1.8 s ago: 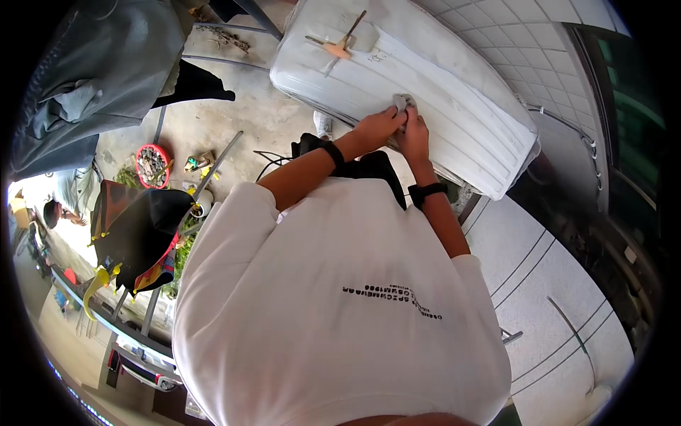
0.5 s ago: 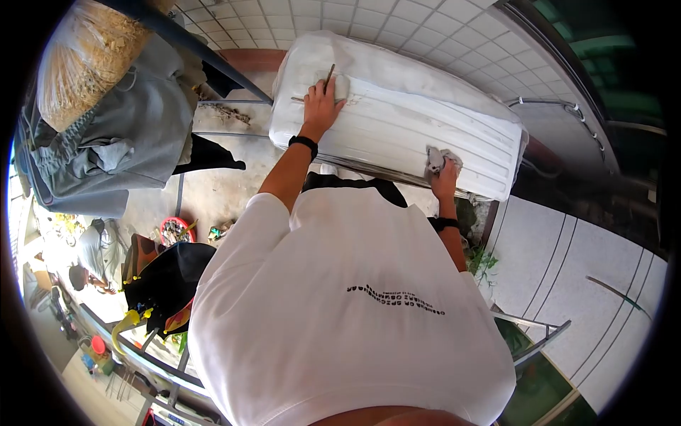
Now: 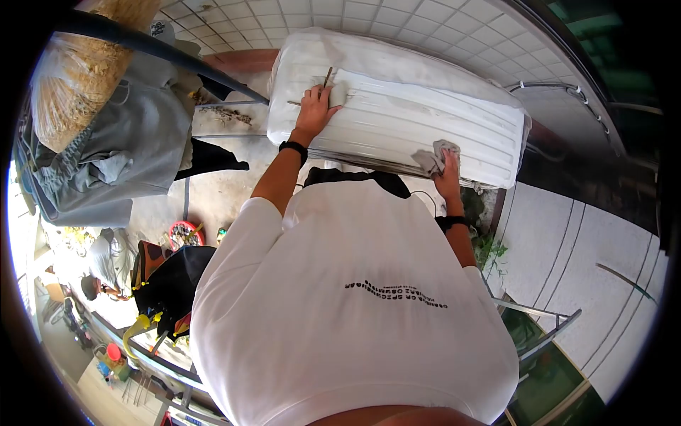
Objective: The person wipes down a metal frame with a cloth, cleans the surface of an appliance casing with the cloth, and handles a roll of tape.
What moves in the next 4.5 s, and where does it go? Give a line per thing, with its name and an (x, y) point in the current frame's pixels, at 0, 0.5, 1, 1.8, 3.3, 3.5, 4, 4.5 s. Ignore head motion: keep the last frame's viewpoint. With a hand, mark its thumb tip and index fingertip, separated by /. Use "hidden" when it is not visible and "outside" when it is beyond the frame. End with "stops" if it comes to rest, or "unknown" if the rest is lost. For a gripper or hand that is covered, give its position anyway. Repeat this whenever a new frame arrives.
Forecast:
grey cloth: (437, 157) (450, 159) (475, 175) (474, 125) (382, 59) (372, 48) (444, 75) (394, 71)
orange-handled T-shaped hex key: (321, 94) (370, 112) (396, 117) (405, 123) stops
roll of clear tape: (336, 95) (389, 116) (415, 122) stops
translucent white wrapping sheet: (383, 59) (383, 59) (383, 59) (383, 59) (360, 34) (350, 30) (348, 31) (329, 39)
left hand: (339, 107)/(331, 87) (389, 133)/(390, 110) (417, 138)/(416, 116) (403, 123)/(395, 114) (300, 56)/(304, 32) (295, 54)/(298, 33) (280, 54)/(285, 40) (286, 66)/(277, 62)
right hand: (435, 172)/(443, 149) (449, 171)/(457, 151) (472, 186)/(483, 168) (461, 127)/(477, 115) (389, 74)/(375, 57) (371, 65)/(362, 55) (442, 72)/(441, 69) (389, 69)/(393, 73)

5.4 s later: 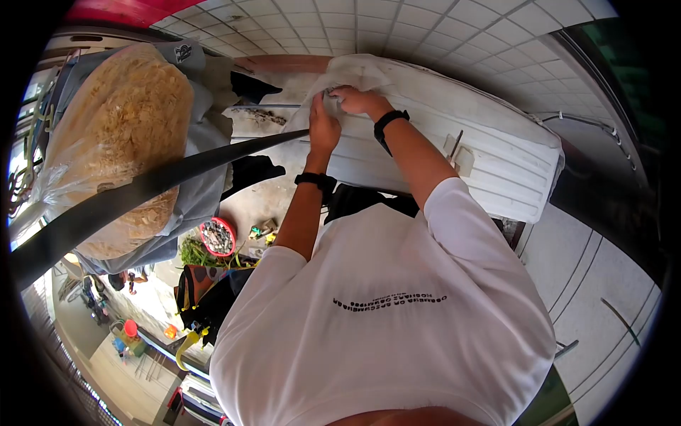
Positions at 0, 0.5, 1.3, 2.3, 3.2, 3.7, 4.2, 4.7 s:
grey cloth: (333, 98) (334, 131) (324, 152) (389, 167) (330, 173) (406, 186) (297, 189) (409, 203)
translucent white wrapping sheet: (378, 75) (387, 78) (384, 78) (428, 84) stops
left hand: (330, 116)/(322, 95) (333, 150)/(316, 125) (329, 177)/(308, 156) (394, 186)/(383, 162) (321, 187)/(324, 169) (393, 191)/(413, 182) (297, 178)/(289, 177) (411, 200)/(414, 193)
right hand: (342, 101)/(332, 93) (339, 133)/(328, 121) (334, 159)/(321, 151) (394, 189)/(384, 177) (492, 192)/(492, 197) (483, 187)/(487, 196) (477, 193)/(490, 192) (408, 214)/(417, 184)

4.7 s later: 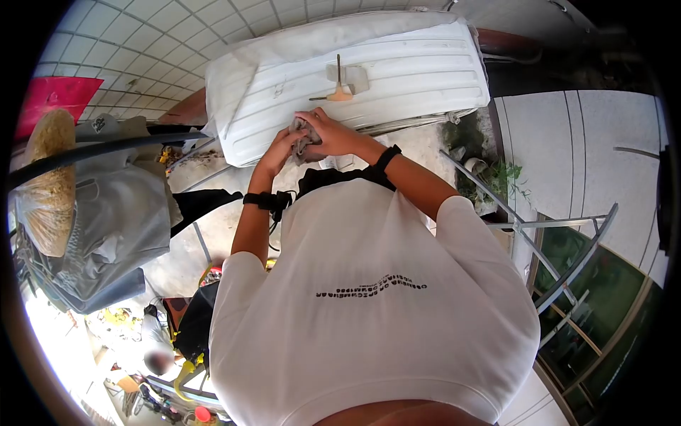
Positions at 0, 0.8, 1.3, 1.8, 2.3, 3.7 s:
grey cloth: (305, 138) (410, 84) (444, 75) (425, 78) (433, 79) (372, 99)
roll of clear tape: (351, 79) (353, 80) (346, 79) (340, 67) (277, 99) (321, 76)
left hand: (304, 134)/(309, 129) (352, 96)/(348, 75) (361, 94)/(361, 69) (363, 71)/(346, 55) (299, 87)/(274, 89) (335, 77)/(308, 55)
right hand: (310, 149)/(299, 115) (394, 87)/(394, 66) (441, 86)/(435, 72) (421, 90)/(414, 78) (429, 81)/(422, 76) (332, 110)/(342, 95)

